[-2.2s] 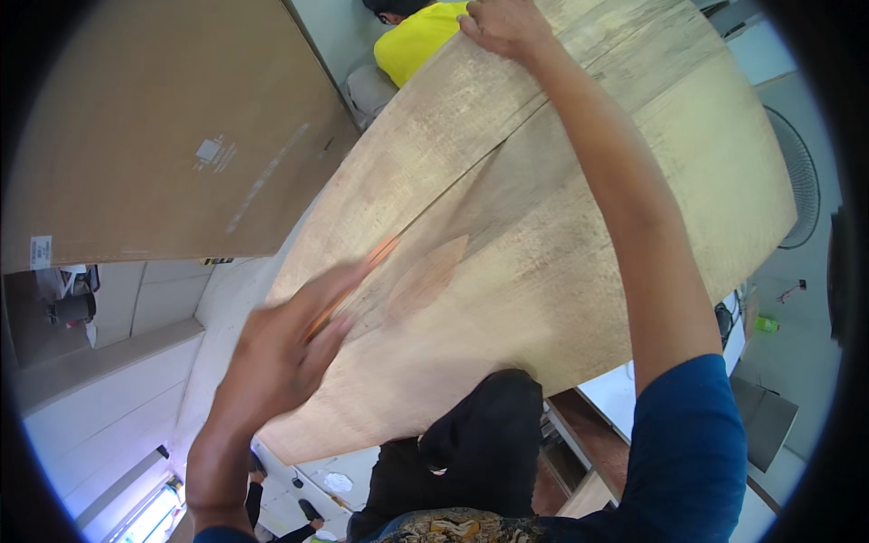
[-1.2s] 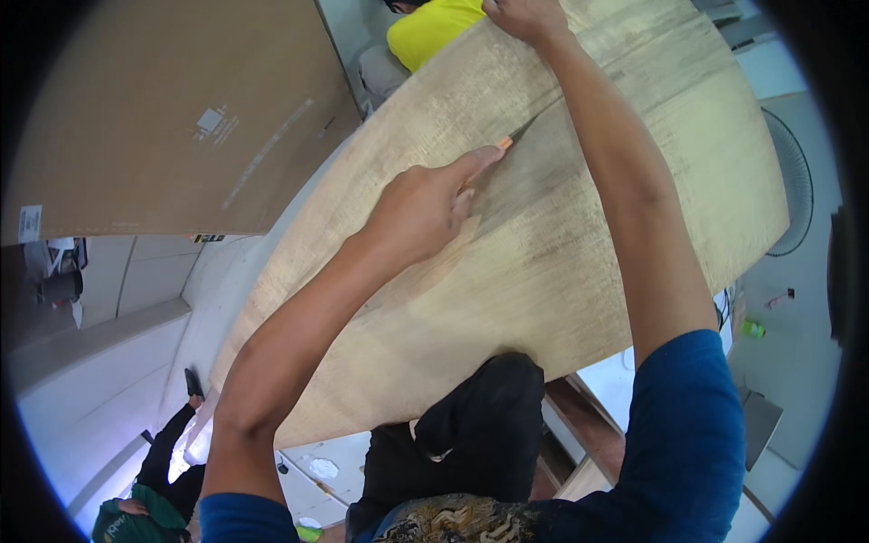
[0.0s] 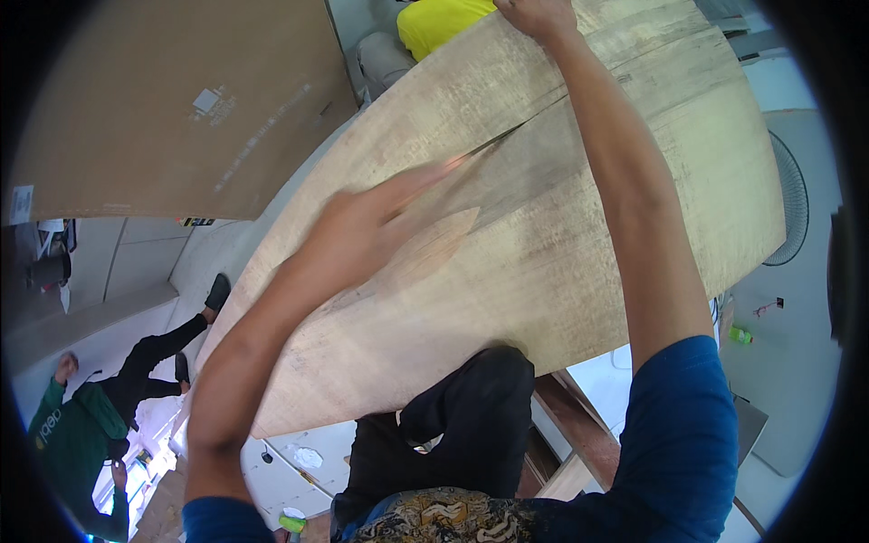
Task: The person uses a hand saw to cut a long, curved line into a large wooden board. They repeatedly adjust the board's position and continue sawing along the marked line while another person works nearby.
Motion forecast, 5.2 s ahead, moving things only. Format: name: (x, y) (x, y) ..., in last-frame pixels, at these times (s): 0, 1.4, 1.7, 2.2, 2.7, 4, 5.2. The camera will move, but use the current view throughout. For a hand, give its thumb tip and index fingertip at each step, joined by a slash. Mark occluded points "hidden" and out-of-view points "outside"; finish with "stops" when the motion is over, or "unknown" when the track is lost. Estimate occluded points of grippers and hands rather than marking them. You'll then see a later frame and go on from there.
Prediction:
hand saw with orange handle: (462, 159) (368, 237) (481, 144) (481, 134) (473, 146) (443, 169) (341, 254)
left hand: (411, 218)/(447, 169) (320, 296)/(355, 244) (419, 203)/(460, 155) (418, 193)/(456, 153) (411, 208)/(439, 168) (382, 229)/(416, 186) (277, 320)/(304, 275)
right hand: outside/(522, 6) outside outside/(527, 4) outside outside outside outside/(528, 1)

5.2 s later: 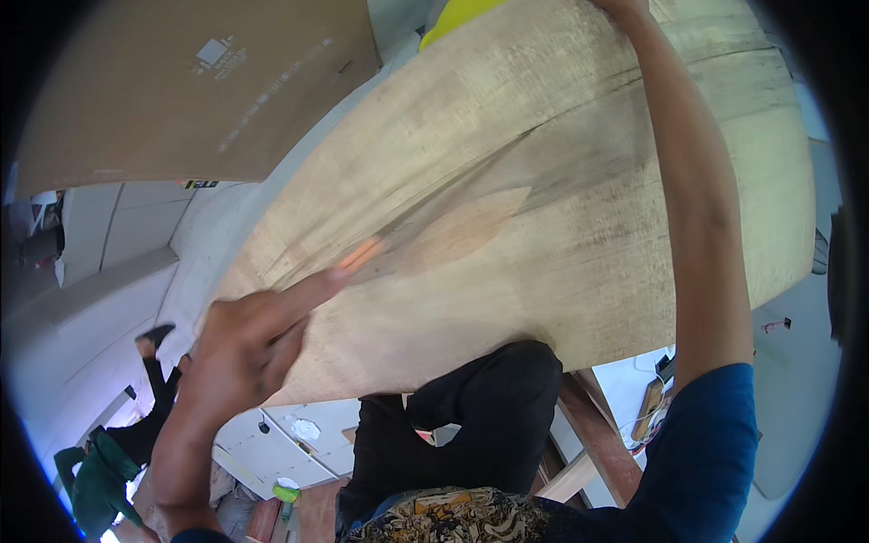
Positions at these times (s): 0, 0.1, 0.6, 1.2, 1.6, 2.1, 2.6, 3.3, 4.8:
hand saw with orange handle: (375, 244) (369, 246) (341, 280) (347, 259) (490, 150) (522, 133) (494, 146) (451, 178) (372, 237)
large plywood board: (540, 206) (541, 204) (540, 201) (547, 205) (532, 203) (534, 205) (522, 202) (525, 204) (531, 207)
left hand: (291, 326)/(328, 273) (308, 306)/(359, 251) (266, 358)/(304, 302) (279, 331)/(319, 275) (411, 212)/(463, 169) (450, 184)/(489, 144) (424, 210)/(463, 169) (370, 238)/(412, 190) (309, 308)/(354, 264)

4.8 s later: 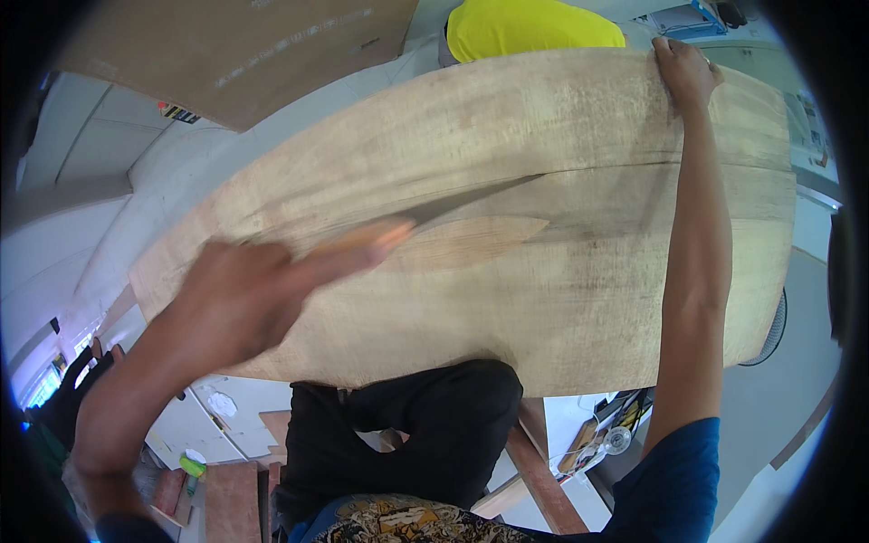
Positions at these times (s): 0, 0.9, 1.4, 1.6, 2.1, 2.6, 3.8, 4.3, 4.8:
hand saw with orange handle: (407, 224) (481, 194) (481, 191) (382, 234) (471, 199) (468, 201) (491, 182) (525, 173) (503, 173)
left hand: (305, 284)/(381, 248) (383, 243)/(450, 211) (398, 221)/(465, 194) (290, 283)/(367, 239) (395, 240)/(458, 209) (397, 260)/(443, 209) (428, 222)/(470, 195) (462, 206)/(507, 180) (440, 206)/(493, 180)
right hand: (656, 39)/(664, 47) (653, 44)/(659, 50) (656, 43)/(663, 49) (663, 46)/(669, 52) (658, 44)/(670, 49) (453, 61)/(499, 59) (444, 67)/(495, 68) (441, 67)/(494, 67) (441, 61)/(491, 60)

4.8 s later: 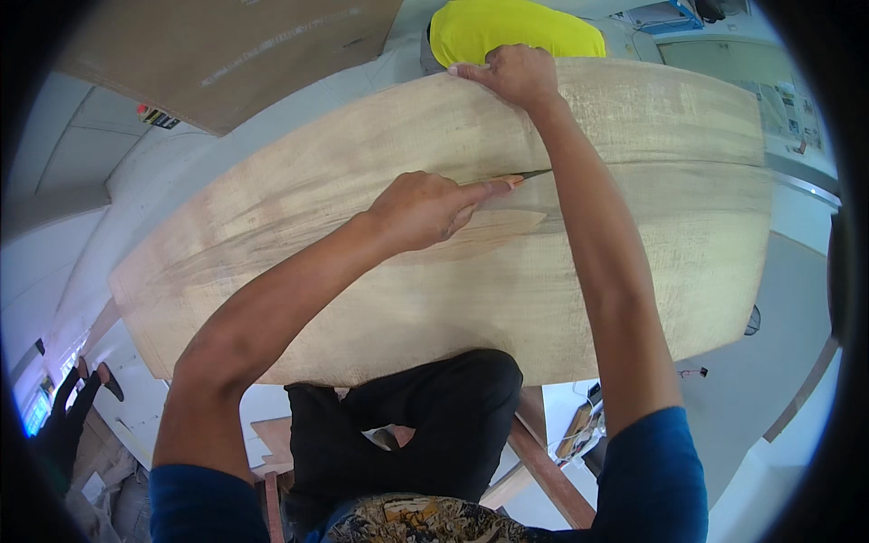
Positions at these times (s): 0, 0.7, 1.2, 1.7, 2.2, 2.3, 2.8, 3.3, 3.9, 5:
hand saw with orange handle: (517, 179) (488, 195) (489, 193) (486, 182) (419, 217) (415, 195) (406, 211) (323, 251) (340, 231) (455, 206)
large plywood board: (516, 231) (520, 236) (517, 235) (513, 230) (509, 234) (512, 230) (517, 235) (523, 238) (520, 237) (507, 247)
left hand: (456, 209)/(508, 185) (418, 231)/(474, 200) (428, 223)/(481, 191) (439, 216)/(486, 190) (348, 258)/(404, 222) (373, 236)/(422, 208) (347, 243)/(401, 219) (291, 276)/(346, 241) (300, 258)/(350, 230) (398, 223)/(411, 176)
right hand: (456, 67)/(501, 67) (465, 74)/(515, 78) (461, 74)/(514, 77) (459, 73)/(514, 75) (457, 74)/(516, 80) (460, 72)/(517, 79) (462, 72)/(517, 79) (469, 73)/(529, 84) (466, 72)/(521, 81) (496, 357)/(565, 310)

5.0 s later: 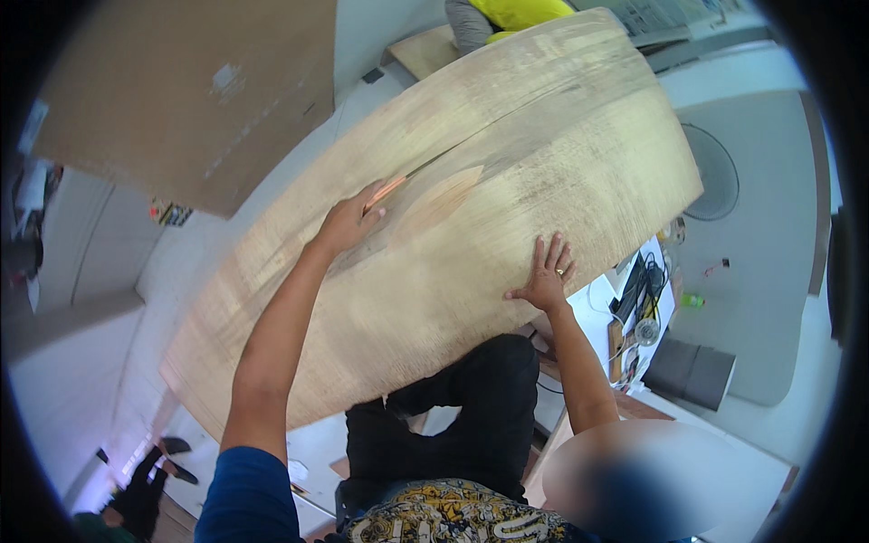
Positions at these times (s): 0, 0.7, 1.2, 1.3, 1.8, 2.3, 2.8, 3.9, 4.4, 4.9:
hand saw with orange handle: (403, 178) (464, 131) stops
large plywood board: (475, 210) (481, 211) (478, 215) (448, 199) (476, 194) (548, 168) (526, 164) (433, 247) (444, 220) (478, 201)
left hand: (382, 213)/(380, 181) (362, 167)/(344, 144) (350, 160)/(326, 154) (333, 146)/(310, 139) (338, 141)/(318, 142) (403, 110)/(382, 96) (408, 111)/(387, 100) (393, 144)/(364, 135) (378, 149)/(354, 149) (403, 135)/(377, 120)
right hand: (505, 300)/(543, 239) (507, 304)/(541, 245) (520, 302)/(551, 257) (542, 282)/(576, 263) (597, 263)/(591, 258) (650, 213)/(645, 209) (649, 213)/(643, 214) (654, 211)/(653, 220) (645, 205)/(642, 215) (646, 225)/(659, 222)

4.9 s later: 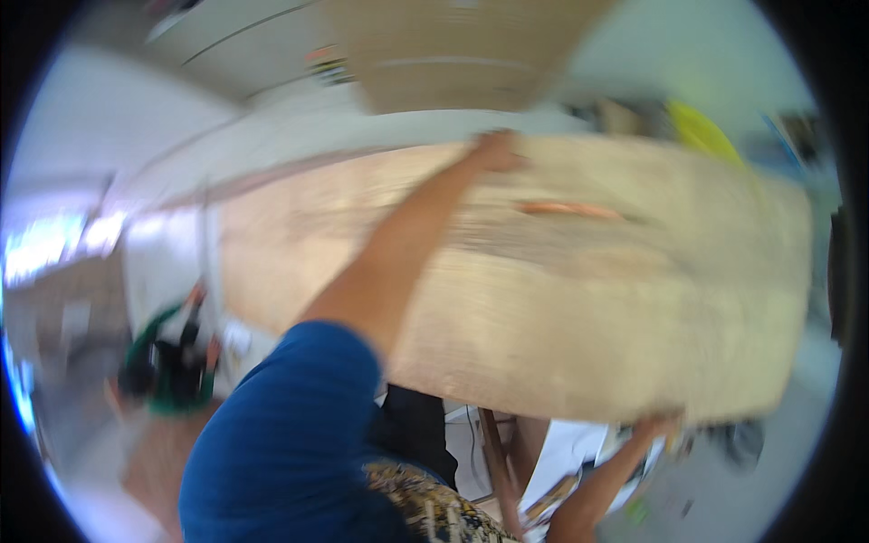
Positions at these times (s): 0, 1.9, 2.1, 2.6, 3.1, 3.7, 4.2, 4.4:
hand saw with orange handle: (597, 212) (597, 212) (597, 212) (597, 212) (597, 212) (594, 209) (582, 208) (571, 194)
large plywood board: (543, 271) (570, 253) (568, 267) (570, 273) (585, 280) (592, 279) (588, 280) (585, 270)
left hand: (520, 166)/(507, 136) (420, 362)/(422, 353) (407, 370)/(413, 362) (413, 356)/(413, 356) (501, 222)/(513, 181) (559, 231)/(578, 205) (546, 231)/(569, 208) (539, 210)/(561, 188)
right hand: (660, 395)/(671, 400) (671, 363)/(657, 370) (666, 377)/(653, 381) (668, 381)/(662, 385) (678, 254)/(698, 244) (697, 346)/(710, 369) (700, 371)/(689, 384) (699, 364)/(685, 380)

